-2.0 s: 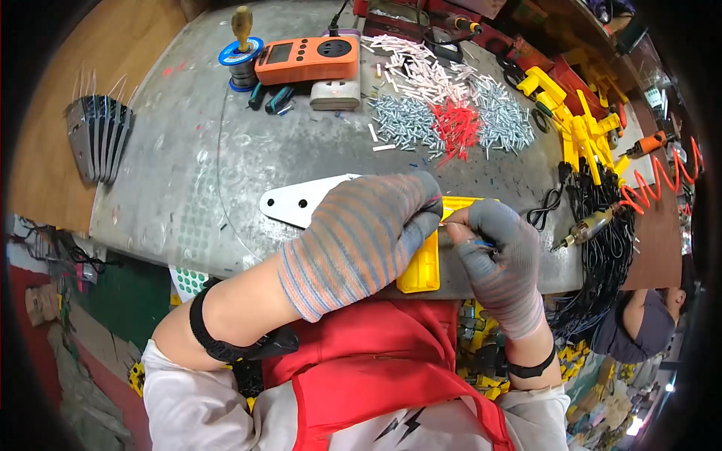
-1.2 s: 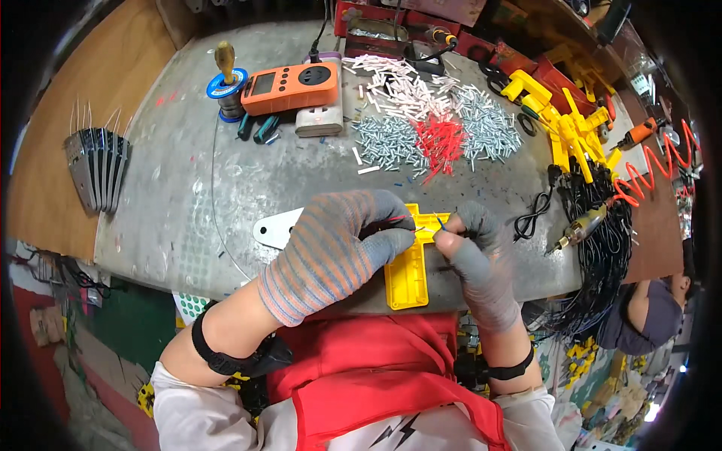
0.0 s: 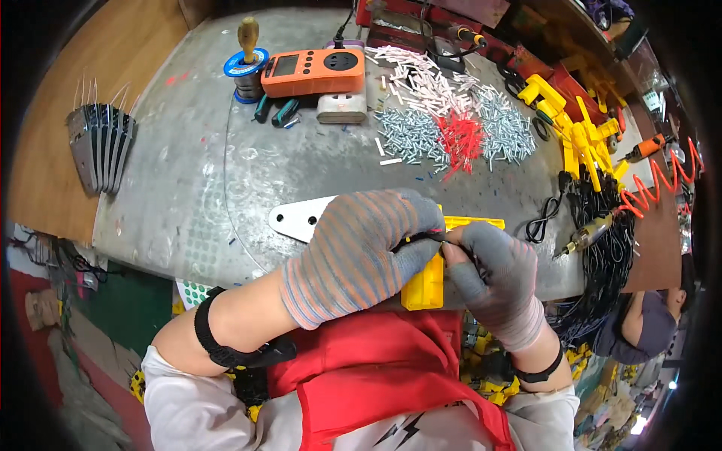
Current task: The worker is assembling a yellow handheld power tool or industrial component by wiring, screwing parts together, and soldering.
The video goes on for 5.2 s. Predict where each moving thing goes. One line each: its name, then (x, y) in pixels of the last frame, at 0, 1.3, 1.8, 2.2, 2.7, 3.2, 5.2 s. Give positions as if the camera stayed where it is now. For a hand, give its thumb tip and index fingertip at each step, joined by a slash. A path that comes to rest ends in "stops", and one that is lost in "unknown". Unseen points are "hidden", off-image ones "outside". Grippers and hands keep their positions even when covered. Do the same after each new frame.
black power cord: (544, 218) (552, 211) (554, 206) (548, 217) (546, 220) (546, 215) (535, 229)
strand of solder wire: (223, 192) (223, 192) (223, 192) (223, 192) (223, 192) (223, 192) (224, 211)
left hand: (427, 252)/(437, 234) (426, 220)/(433, 205) (439, 225)/(437, 214) (437, 235)/(439, 223) (428, 244)/(427, 233) (437, 248)/(442, 230) (267, 313)/(261, 302)
right hand: (440, 258)/(453, 246) (468, 249)/(474, 220) (465, 246)/(464, 228) (471, 233)/(475, 225) (469, 244)/(465, 239) (457, 240)/(461, 242) (629, 216)/(620, 202)

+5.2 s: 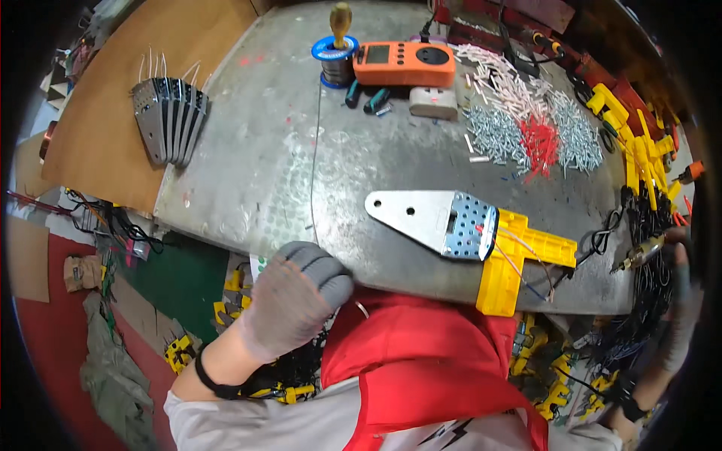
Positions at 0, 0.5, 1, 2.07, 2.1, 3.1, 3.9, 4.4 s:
yellow tool body with metal heating plate: (491, 235) (502, 257) (482, 235) (488, 246) (488, 246) (488, 246) (488, 246) (479, 234)
black and orange soldering iron: (548, 45) (548, 45) hidden (643, 227) (645, 228) (633, 256) (604, 56) (557, 50)
strand of solder wire: (312, 192) (330, 120) (376, 142) (397, 156) (397, 156) (383, 166) (312, 188) (312, 188)
left hand: (343, 296)/(340, 284) (444, 225)/(468, 203) (459, 235)/(498, 222) (487, 245)/(525, 239) (487, 245)/(527, 237) (488, 263)/(518, 237) (504, 293)/(519, 285) (516, 290)/(514, 279)
right hand: (681, 242)/(675, 227) (602, 102)/(604, 63) unknown

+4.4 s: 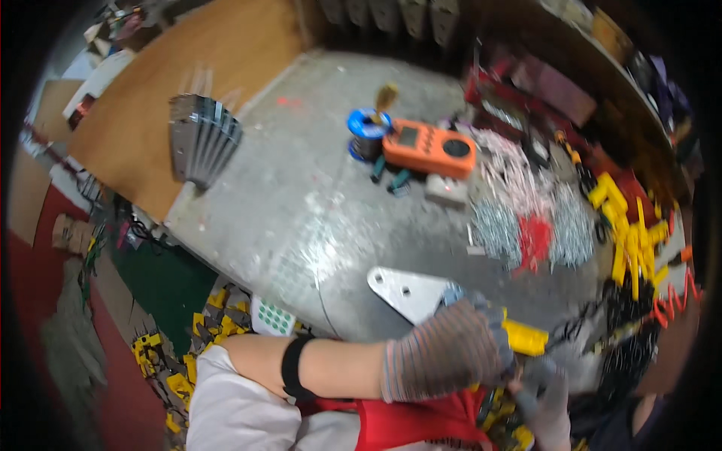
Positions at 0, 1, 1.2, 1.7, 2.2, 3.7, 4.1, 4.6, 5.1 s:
yellow tool body with metal heating plate: (465, 310) (469, 327) (470, 327) (463, 322) (453, 327) (461, 324) (465, 315) stops
black power cord: (573, 325) (579, 325) (577, 327) (579, 322) (583, 311) (583, 311) (583, 311) (583, 311) (583, 322)
left hand: (489, 364)/(488, 355) (481, 346)/(491, 337) (478, 344)/(488, 337) (471, 339)/(491, 321) (444, 357)/(456, 349) (460, 341)/(469, 327) (572, 352)/(590, 321) (575, 326)/(581, 293) (525, 336)/(549, 288)
right hand: (504, 391)/(516, 379) (529, 359)/(527, 352) (502, 351)/(501, 342) (500, 345)/(496, 341) (519, 358)/(511, 347) (586, 297)/(538, 336) (573, 308)/(538, 297) (547, 223)/(551, 222) (626, 252)/(635, 239)

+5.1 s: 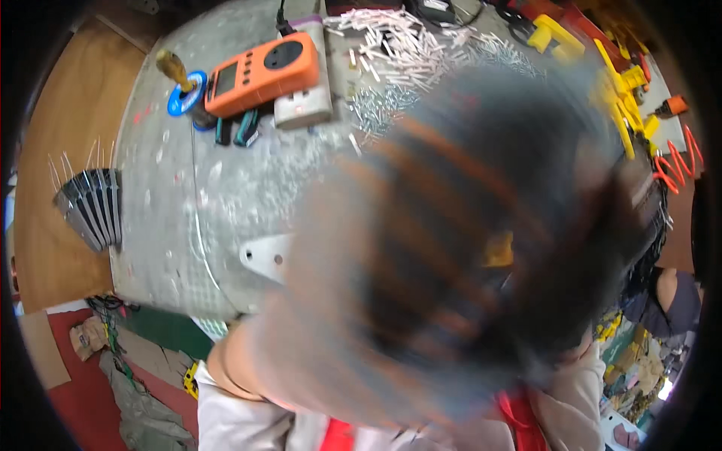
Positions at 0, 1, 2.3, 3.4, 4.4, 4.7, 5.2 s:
yellow tool body with metal heating plate: (271, 257) (370, 248) (367, 255) (362, 254) (377, 244) (376, 245) (369, 246)
yellow plastic housing cover: hidden hidden (590, 95) (549, 155) (598, 222) (570, 238) (415, 255)
black power cord: (562, 208) (568, 228) (511, 238) stops
left hand: (443, 301)/(452, 224) (411, 327)/(417, 281) (384, 300)/(422, 264) (401, 300)/(424, 262) (405, 285)/(439, 241) (408, 287)/(433, 244) (398, 341)/(407, 318)
right hand: (600, 108)/(608, 86) (513, 309)/(517, 291) (609, 117)/(612, 105) (565, 195)/(580, 167) (548, 255)/(555, 186) (511, 255)/(532, 200) (449, 270)/(443, 236)

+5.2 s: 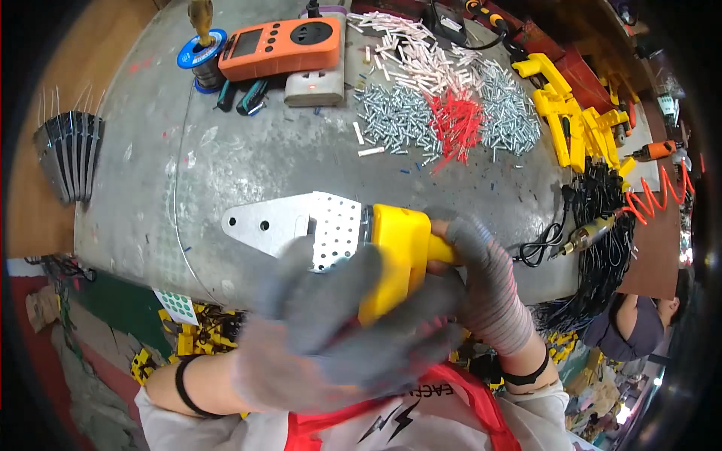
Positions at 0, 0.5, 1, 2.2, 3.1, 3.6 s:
yellow tool body with metal heating plate: (361, 235) (350, 246) (313, 230) (326, 255) (337, 251) (354, 261)
yellow plastic housing cover: (404, 250) (400, 252) (383, 240) (386, 262) (397, 257) (402, 265)
left hand: (390, 330)/(407, 304) (382, 323)/(402, 298) (371, 335)/(397, 283) (381, 332)/(400, 312) (391, 350)/(412, 313) (365, 199)/(379, 190)
right hand: (437, 267)/(438, 232) (399, 153)/(387, 133) (424, 168)/(414, 165) (484, 265)/(478, 253) (478, 230)/(472, 215) (444, 147)/(442, 133)

